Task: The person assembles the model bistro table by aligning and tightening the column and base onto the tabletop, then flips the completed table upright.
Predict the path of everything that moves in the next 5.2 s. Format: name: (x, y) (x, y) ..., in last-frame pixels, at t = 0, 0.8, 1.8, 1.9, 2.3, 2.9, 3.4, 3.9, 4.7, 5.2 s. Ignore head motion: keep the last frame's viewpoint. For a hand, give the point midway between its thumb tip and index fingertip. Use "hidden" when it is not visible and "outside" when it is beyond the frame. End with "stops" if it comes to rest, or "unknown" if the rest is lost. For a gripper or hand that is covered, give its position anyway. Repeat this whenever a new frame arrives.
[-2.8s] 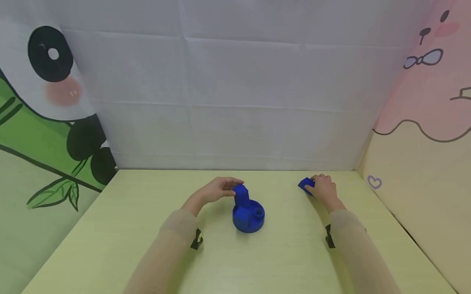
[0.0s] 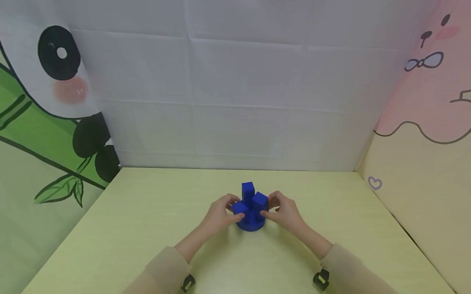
right hand: (258, 207) (256, 202) (254, 197) (254, 197) (258, 197) (259, 193) (261, 198) (263, 202) (261, 201) (261, 207)

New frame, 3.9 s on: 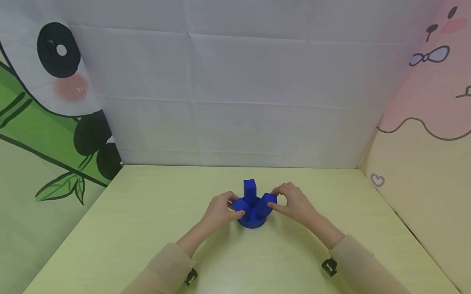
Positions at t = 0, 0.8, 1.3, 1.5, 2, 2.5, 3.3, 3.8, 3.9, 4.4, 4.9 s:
right hand: (263, 200) (262, 199) (261, 205) (259, 205) (254, 204) (255, 200) (253, 200) (252, 197) (252, 196) (252, 199) (256, 196)

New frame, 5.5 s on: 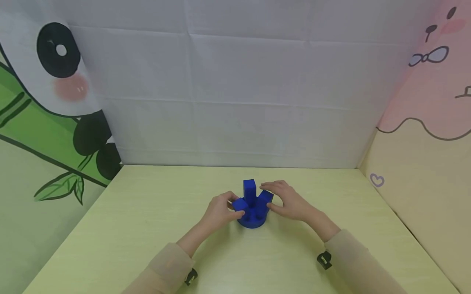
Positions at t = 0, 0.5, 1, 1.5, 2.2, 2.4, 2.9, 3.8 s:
blue round model tabletop with attached legs: (252, 216) (252, 215) (253, 215) (251, 213) (258, 200) (258, 200) (263, 198) (252, 193)
blue screw-in table leg: (264, 201) (266, 203) (267, 204) (267, 202) (271, 182) (271, 182) (277, 180) (266, 211)
left hand: (235, 207) (235, 207) (236, 206) (237, 201) (241, 178) (241, 177) (241, 192) (238, 193)
right hand: (257, 196) (258, 200) (259, 203) (261, 202) (260, 204) (260, 204) (268, 190) (258, 192)

